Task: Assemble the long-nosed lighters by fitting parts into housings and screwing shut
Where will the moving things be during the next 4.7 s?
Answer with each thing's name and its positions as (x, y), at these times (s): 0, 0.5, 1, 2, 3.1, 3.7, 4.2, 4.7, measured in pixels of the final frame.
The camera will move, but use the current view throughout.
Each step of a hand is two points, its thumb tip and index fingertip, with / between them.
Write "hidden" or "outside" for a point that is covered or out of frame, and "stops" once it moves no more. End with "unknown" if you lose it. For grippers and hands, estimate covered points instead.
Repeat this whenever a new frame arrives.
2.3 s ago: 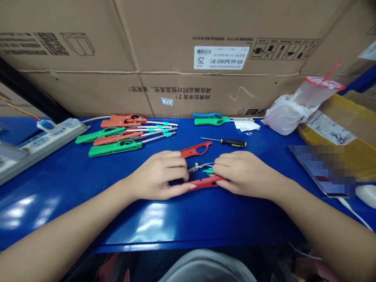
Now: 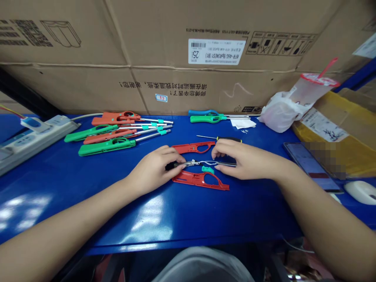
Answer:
small green plastic trigger: (207, 169) (210, 157) (212, 151) stops
left hand: (184, 166)/(187, 166) (185, 169)/(191, 166) (186, 167)/(189, 164) (185, 168)/(190, 166) (188, 186)/(188, 175) (185, 167)/(185, 165) (187, 171)/(192, 164) (186, 172)/(190, 168)
right hand: (218, 167)/(216, 163) (211, 161)/(214, 160) (218, 163)/(222, 164) (225, 170)/(229, 165) (242, 167)/(245, 160) (214, 161)/(216, 160) (211, 169)/(206, 164) (208, 166)/(202, 159)

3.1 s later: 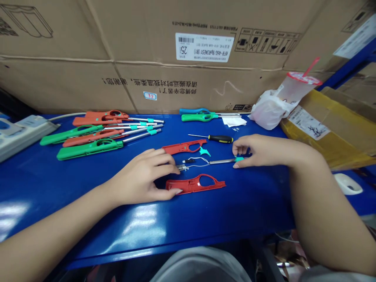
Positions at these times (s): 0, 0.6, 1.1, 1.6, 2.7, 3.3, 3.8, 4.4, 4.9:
lighter mechanism with gas tank, wires and metal nozzle: (193, 164) (191, 163) (191, 165) (190, 167) (191, 166) (191, 168) (191, 168) (192, 169) (194, 174)
left hand: (179, 188)/(179, 176) (176, 168)/(176, 165) (178, 172)/(183, 165) (177, 173)/(181, 169) (177, 172)/(180, 168) (178, 172)/(183, 168) (178, 174)/(184, 168) (179, 174)/(185, 170) (179, 180)/(185, 176)
right hand: (234, 166)/(237, 158) (206, 160)/(208, 160) (202, 169)/(198, 164) (200, 166)/(194, 159) (198, 163)/(193, 158) (195, 174)/(190, 163) (198, 172)/(195, 168) (199, 172)/(193, 170) (201, 163)/(197, 160)

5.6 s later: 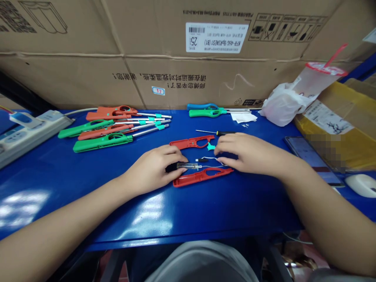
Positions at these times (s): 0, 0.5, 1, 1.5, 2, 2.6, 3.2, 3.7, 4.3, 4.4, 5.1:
red lighter housing half: (201, 176) (202, 179) (197, 174) (196, 168) stops
left hand: (184, 168)/(189, 164) (191, 196)/(189, 177) (183, 183)/(182, 174) (181, 177)/(184, 169) (180, 174)/(185, 168) (180, 175)/(184, 167) (183, 172)/(184, 163) (183, 159)/(179, 158) (187, 169)/(188, 168) (186, 168)/(188, 168) (184, 168)/(188, 169)
right hand: (219, 160)/(218, 160) (235, 167)/(234, 168) (231, 168)/(228, 171) (227, 170)/(223, 171) (224, 168)/(222, 174) (224, 168)/(220, 170) (220, 168)/(228, 169) (220, 168)/(227, 169) (226, 168)/(233, 170) stops

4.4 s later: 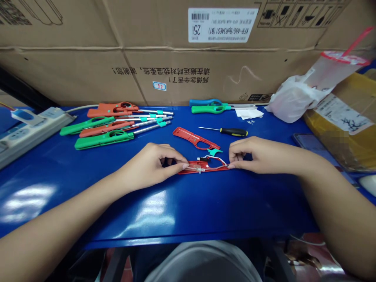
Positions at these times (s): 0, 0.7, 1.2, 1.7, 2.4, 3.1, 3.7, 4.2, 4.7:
lighter mechanism with gas tank, wires and metal nozzle: (202, 167) (202, 166) (202, 166) (200, 169) (200, 171) (202, 176) stops
left hand: (188, 167)/(190, 166) (186, 166)/(190, 168) (190, 171)/(197, 169) (187, 176)/(193, 171) (194, 177)/(198, 173) (196, 191)/(200, 179) (194, 176)/(198, 174) (195, 169)/(200, 164) (194, 170)/(203, 167)
right hand: (230, 167)/(237, 168) (232, 167)/(237, 169) (228, 168)/(230, 169) (223, 170)/(219, 167) (210, 167)/(210, 164) (209, 160)/(209, 162) (208, 164)/(208, 168) (209, 164)/(208, 170) (211, 163)/(215, 168)

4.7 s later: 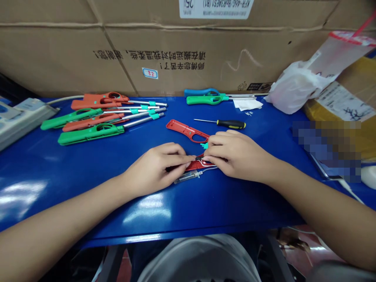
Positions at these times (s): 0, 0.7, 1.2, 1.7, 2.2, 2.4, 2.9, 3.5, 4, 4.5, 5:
small green plastic trigger: (204, 146) (204, 146) (204, 146) (206, 147) (205, 147) (205, 150) (202, 157) (205, 161) stops
left hand: (188, 165)/(198, 162) (189, 167)/(200, 162) (188, 168)/(199, 163) (185, 164)/(197, 160) (199, 162)/(198, 153) (201, 157)/(199, 146) (198, 161)/(197, 159) (192, 165)/(197, 159) stops
right hand: (206, 157)/(210, 162) (209, 159)/(211, 164) (213, 141)/(218, 145) (213, 145)/(209, 145) (214, 146)/(212, 147) (211, 150)/(212, 151) (209, 164)/(201, 152) (214, 165)/(219, 168) (214, 166)/(219, 169) (213, 167)/(216, 172) (209, 165)/(214, 167)

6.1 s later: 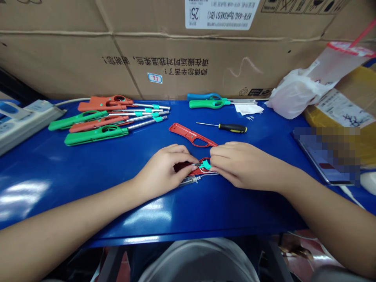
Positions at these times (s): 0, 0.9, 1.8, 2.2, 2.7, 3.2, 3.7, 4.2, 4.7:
lighter mechanism with gas tank, wires and metal nozzle: (197, 176) (197, 176) (197, 177) (197, 177) (196, 178) (196, 177) (199, 176) (201, 175) (204, 170)
left hand: (196, 166)/(202, 166) (196, 166)/(200, 166) (196, 166)/(200, 166) (195, 167)/(201, 167) (194, 166)/(202, 167) (195, 166)/(202, 165) (194, 166)/(202, 164) (193, 169)/(211, 169) (197, 179)/(209, 168)
right hand: (215, 168)/(217, 172) (216, 165)/(217, 173) (214, 167)/(216, 172) (208, 166)/(212, 169) (207, 164)/(211, 168) (206, 163)/(213, 168) (218, 166)/(217, 170) (220, 163)/(220, 167) (234, 161)/(231, 163)

